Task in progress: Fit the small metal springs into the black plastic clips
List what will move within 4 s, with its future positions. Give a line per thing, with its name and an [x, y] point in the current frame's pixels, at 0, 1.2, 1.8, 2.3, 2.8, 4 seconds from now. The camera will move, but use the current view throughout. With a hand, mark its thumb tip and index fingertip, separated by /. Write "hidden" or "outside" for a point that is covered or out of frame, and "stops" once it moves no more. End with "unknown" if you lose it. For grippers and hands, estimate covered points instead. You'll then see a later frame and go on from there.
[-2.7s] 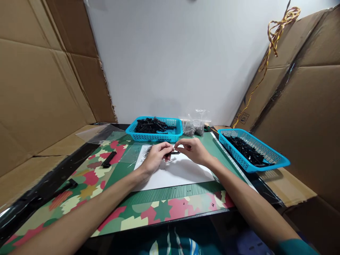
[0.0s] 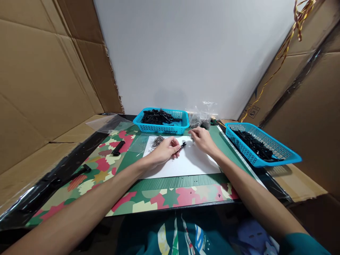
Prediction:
black plastic clip: [182, 147] [181, 147] [181, 147] [171, 134] [169, 129] [159, 130]
left hand: [183, 145]/[179, 148] [182, 147]/[178, 149] [182, 146]/[177, 149] [172, 130]/[168, 133] [164, 131]/[165, 132] [157, 130]/[158, 129]
right hand: [191, 132]/[191, 140] [181, 136]/[186, 141] [181, 138]/[185, 141] [188, 136]/[184, 138] [172, 160]/[173, 159] [156, 156]/[157, 156]

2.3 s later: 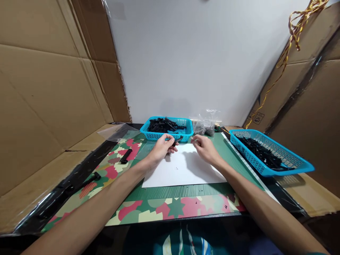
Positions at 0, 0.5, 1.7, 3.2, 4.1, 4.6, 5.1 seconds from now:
black plastic clip: [177, 141] [175, 137] [165, 138] [180, 139] [178, 138] [171, 140] [177, 132]
left hand: [177, 137]/[173, 141] [170, 139]/[171, 139] [164, 138]/[165, 137] [180, 145]/[181, 144] [178, 147]/[178, 146] [177, 141]/[175, 137] [177, 140]/[175, 132]
right hand: [193, 143]/[190, 145] [178, 167]/[179, 166] [162, 163]/[163, 163] [178, 142]/[183, 141] [178, 144]/[181, 147] [182, 140]/[182, 143] [182, 140]/[182, 141]

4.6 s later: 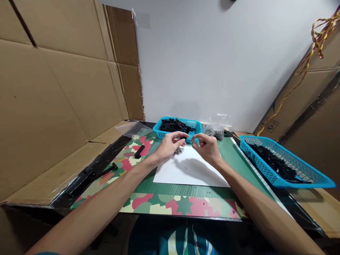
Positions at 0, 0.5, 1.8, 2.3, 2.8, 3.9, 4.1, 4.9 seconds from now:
black plastic clip: [183, 138] [189, 131] [191, 135] [187, 139] [184, 141] [193, 152] stops
left hand: [188, 139]/[186, 137] [189, 139]/[187, 131] [188, 135]/[191, 136] [186, 136]/[190, 137] [188, 142]/[189, 140] [190, 155]/[192, 156] stops

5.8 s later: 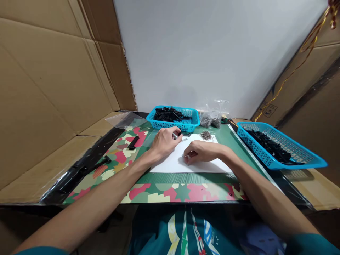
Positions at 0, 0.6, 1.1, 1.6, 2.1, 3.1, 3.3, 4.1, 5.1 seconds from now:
black plastic clip: [184, 135] [183, 137] [184, 139] [185, 138] [188, 136] [183, 133] [183, 133] [181, 131] [190, 122]
left hand: [181, 135]/[182, 134] [183, 139]/[185, 138] [185, 139]/[186, 139] [184, 139]/[186, 137] [185, 136]/[184, 136] [185, 133]/[185, 138] [185, 133]/[185, 138] [186, 132]/[184, 135] [188, 127]/[187, 121]
right hand: [189, 163]/[189, 164] [187, 142]/[183, 142] [189, 133]/[190, 136] [189, 134]/[190, 138] [191, 131]/[192, 129] [187, 132]/[185, 127] [185, 132]/[185, 129] [186, 132]/[188, 134] [192, 132]/[189, 134]

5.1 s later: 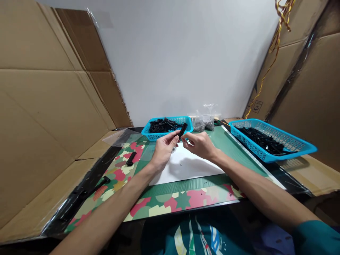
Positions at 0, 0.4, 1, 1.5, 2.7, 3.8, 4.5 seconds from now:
black plastic clip: [182, 130] [181, 130] [180, 130] [182, 131] [182, 132] [179, 142] [181, 140]
left hand: [180, 136]/[180, 130] [181, 135]/[180, 129] [178, 135]/[178, 129] [180, 136]/[180, 130] [179, 137]/[180, 132] [180, 138]/[182, 144] [180, 138]/[182, 142]

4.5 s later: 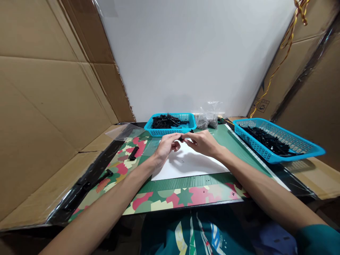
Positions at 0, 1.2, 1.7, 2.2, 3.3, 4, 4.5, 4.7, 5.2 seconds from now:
black plastic clip: [184, 137] [186, 134] [184, 135] [180, 136] [178, 130] [177, 132] [179, 132] [178, 131] [174, 129]
left hand: [183, 134]/[185, 139] [184, 135]/[185, 133] [183, 135]/[185, 134] [181, 132]/[184, 134] [177, 130]/[178, 127] [175, 133]/[176, 132] [177, 134]/[178, 131] [177, 134]/[178, 131] [181, 132]/[180, 136]
right hand: [186, 139]/[182, 139] [186, 140]/[184, 142] [186, 138]/[183, 140] [186, 137]/[185, 138] [179, 141]/[183, 146] [189, 159]/[188, 160] [190, 156]/[189, 156] [189, 155]/[190, 158] [184, 134]/[188, 137]

